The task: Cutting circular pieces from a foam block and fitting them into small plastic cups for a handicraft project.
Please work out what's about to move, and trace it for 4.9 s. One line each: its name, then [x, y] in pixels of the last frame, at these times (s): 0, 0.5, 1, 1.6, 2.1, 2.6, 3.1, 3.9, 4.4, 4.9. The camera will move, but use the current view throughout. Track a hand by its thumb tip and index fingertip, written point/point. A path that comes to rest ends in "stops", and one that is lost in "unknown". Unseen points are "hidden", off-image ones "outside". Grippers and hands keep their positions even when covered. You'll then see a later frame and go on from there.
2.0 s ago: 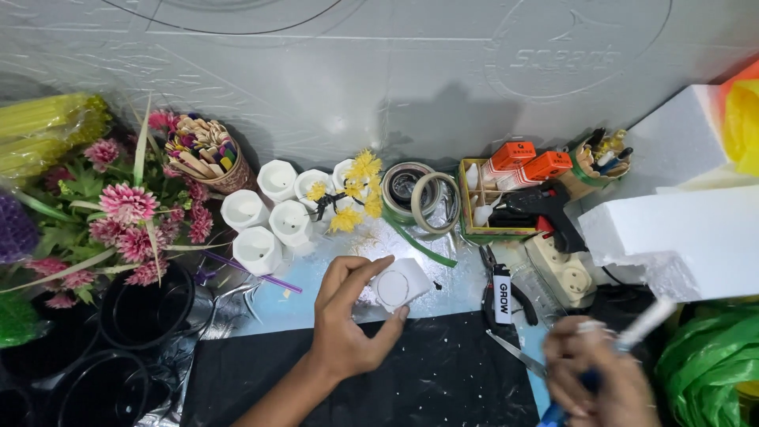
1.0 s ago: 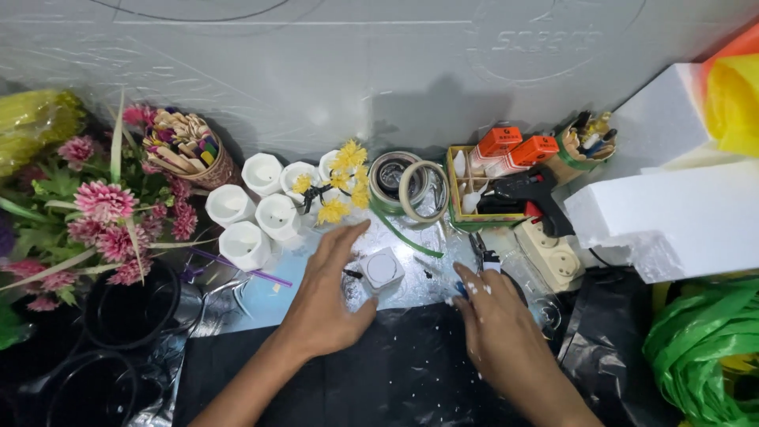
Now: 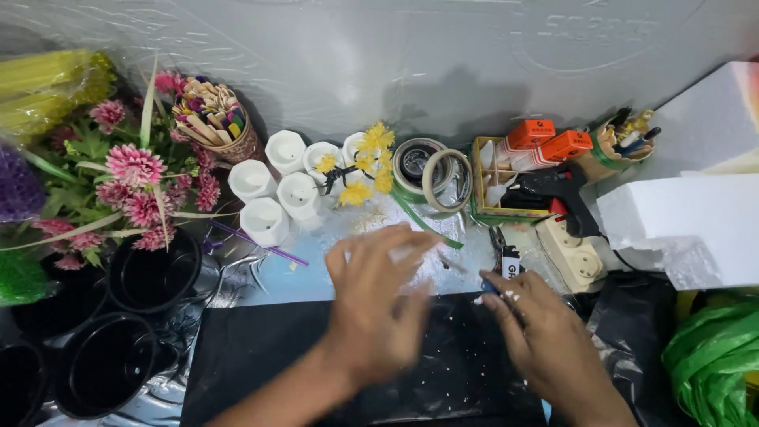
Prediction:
blue utility knife: [487, 286] [469, 277] [449, 282] [438, 290] [437, 292] [434, 286] [431, 283] [429, 283] [426, 284] [425, 289]
left hand: [431, 284]/[440, 244] [404, 280]/[399, 225] [410, 278]/[408, 242] [414, 274]/[413, 253] stops
right hand: [488, 305]/[485, 265] [468, 292]/[460, 268] [448, 302]/[446, 267] [437, 311]/[442, 279] [433, 310]/[436, 282] [431, 304]/[436, 283] [429, 303]/[435, 284] [425, 301]/[430, 281] [423, 300]/[428, 279] [423, 307]/[429, 282]

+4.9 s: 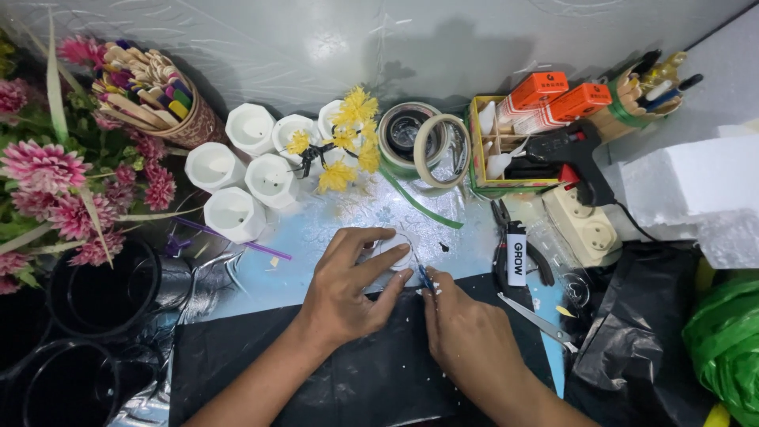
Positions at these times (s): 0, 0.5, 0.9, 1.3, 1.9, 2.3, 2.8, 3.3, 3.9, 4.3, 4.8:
small white foam block: [394, 257] [395, 256] [394, 256] [394, 257] [394, 253] [396, 251] [394, 248] [391, 250] [392, 250] [375, 231] [376, 241]
left hand: [409, 270]/[407, 247] [410, 271]/[408, 248] [409, 269]/[408, 247] [408, 269]/[408, 248] [410, 270]/[406, 245] [405, 267]/[394, 228] [397, 260]/[392, 228] [398, 261]/[388, 228] [397, 263]/[387, 229] [388, 251]/[359, 205] [379, 246]/[371, 213]

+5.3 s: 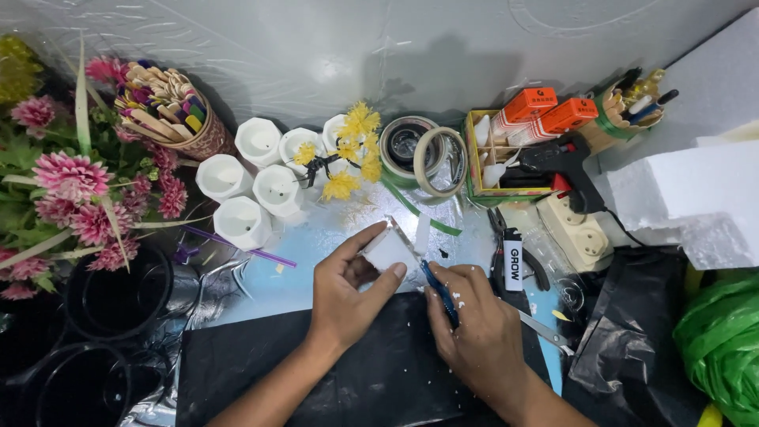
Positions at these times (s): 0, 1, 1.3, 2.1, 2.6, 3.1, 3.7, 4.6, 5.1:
small white foam block: [390, 254] [402, 258] [396, 254] [424, 249] [436, 248] [440, 238] [434, 243] stops
blue utility knife: [435, 283] hidden hidden [464, 313] stops
white faceted plastic cup: [243, 222] [243, 222] [243, 222] [244, 220] [264, 239] [385, 256] stops
thin white foam offcut: [422, 231] [429, 264] [430, 274] hidden hidden hidden hidden hidden hidden
left hand: [401, 265]/[387, 225] [408, 280]/[398, 223] [401, 277]/[378, 203] [277, 239]/[219, 188] [293, 258]/[239, 194] [401, 270]/[364, 189] stops
right hand: [428, 291]/[432, 265] [418, 293]/[423, 229] [420, 292]/[423, 230] [429, 278]/[431, 222] [442, 275]/[449, 215] [445, 266]/[455, 207] [434, 274]/[447, 212] [434, 277]/[446, 214] [433, 281]/[446, 218]

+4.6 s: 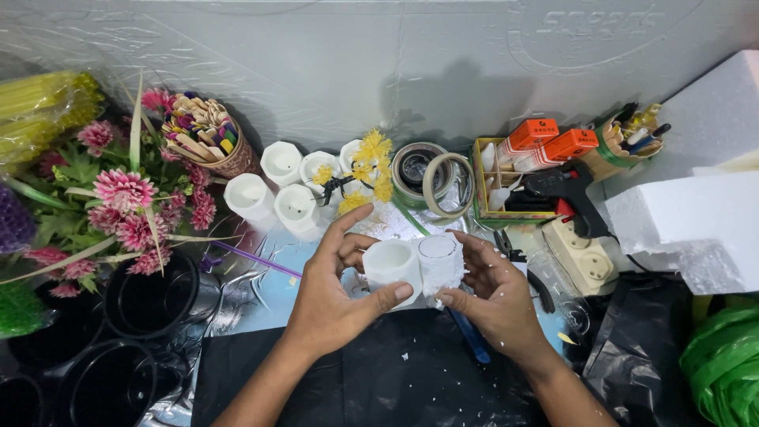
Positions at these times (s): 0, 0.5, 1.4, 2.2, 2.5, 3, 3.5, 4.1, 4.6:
small white foam block: [440, 262] [438, 264] [438, 265] [435, 263] [426, 270] [397, 258] [398, 264] stops
blue utility knife: [467, 331] [467, 331] [467, 331] [467, 331] [467, 331] [467, 331] [469, 301] [452, 308] [434, 314]
white faceted plastic cup: [391, 270] [390, 268] [388, 268] [283, 257] stops
thin white foam offcut: hidden hidden hidden hidden [435, 295] [435, 295] [449, 286] [446, 304] [446, 304]
left hand: [409, 287]/[371, 207] [405, 284]/[369, 206] [404, 284]/[368, 207] [301, 273]/[268, 216] [322, 283]/[294, 232] [403, 280]/[397, 244] [403, 284]/[393, 249] [403, 282]/[394, 252] [403, 280]/[397, 254]
right hand: [438, 293]/[451, 235] [437, 297]/[451, 238] [437, 297]/[450, 239] [451, 269]/[445, 237] [443, 265]/[432, 246] [450, 280]/[454, 262] [471, 314]/[470, 293] [461, 337]/[459, 313] [441, 340]/[440, 317]

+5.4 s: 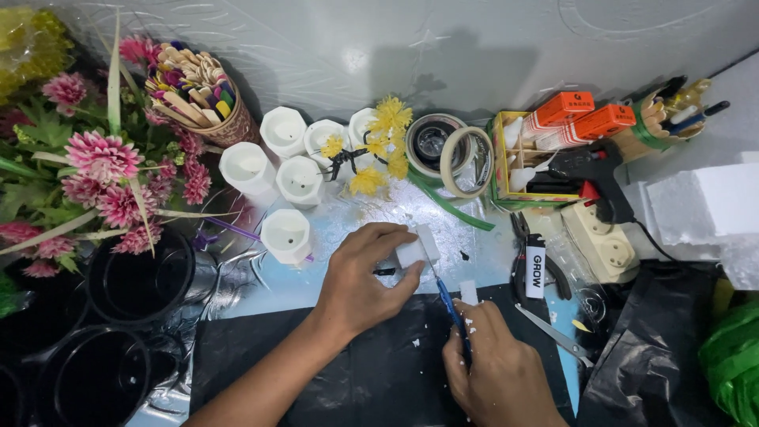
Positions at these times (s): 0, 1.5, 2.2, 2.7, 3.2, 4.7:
blue utility knife: [449, 304] [442, 300] [443, 298] [437, 291] [440, 294] [434, 286]
right hand: [453, 337]/[452, 311] [444, 336]/[445, 303] [444, 334]/[447, 301] [440, 331]/[440, 295] [442, 334]/[444, 302] [436, 326]/[437, 291]

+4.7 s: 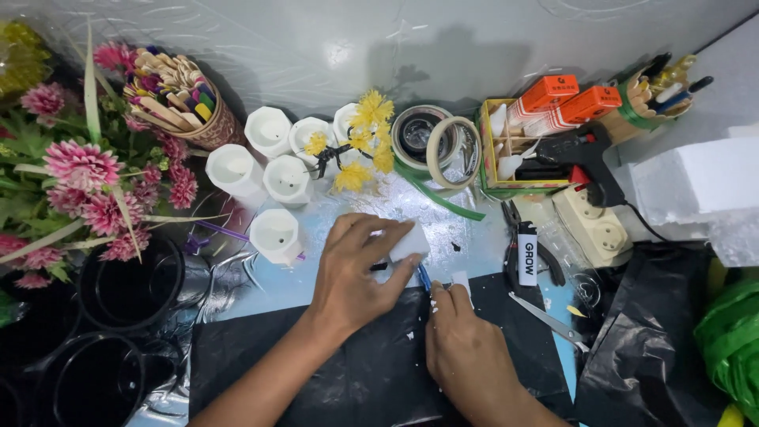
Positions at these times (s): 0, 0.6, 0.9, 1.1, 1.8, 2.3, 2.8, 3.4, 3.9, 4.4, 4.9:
small white foam block: [408, 243] [406, 249] [406, 248] [407, 247] [406, 247] [406, 247] [406, 243] [396, 237] [391, 232] stops
blue utility knife: [426, 280] [426, 286] [422, 281] [422, 279] [422, 278] [424, 284] [428, 291] [433, 294] [431, 287] [425, 279] [429, 287]
left hand: [417, 255]/[412, 227] [421, 256]/[420, 235] [421, 256]/[420, 236] [420, 256]/[420, 234] [420, 256]/[420, 234] [419, 256]/[419, 234] [418, 262]/[401, 218] [407, 247]/[393, 216] [402, 239]/[388, 217] [401, 238]/[385, 215] [399, 250]/[411, 219]

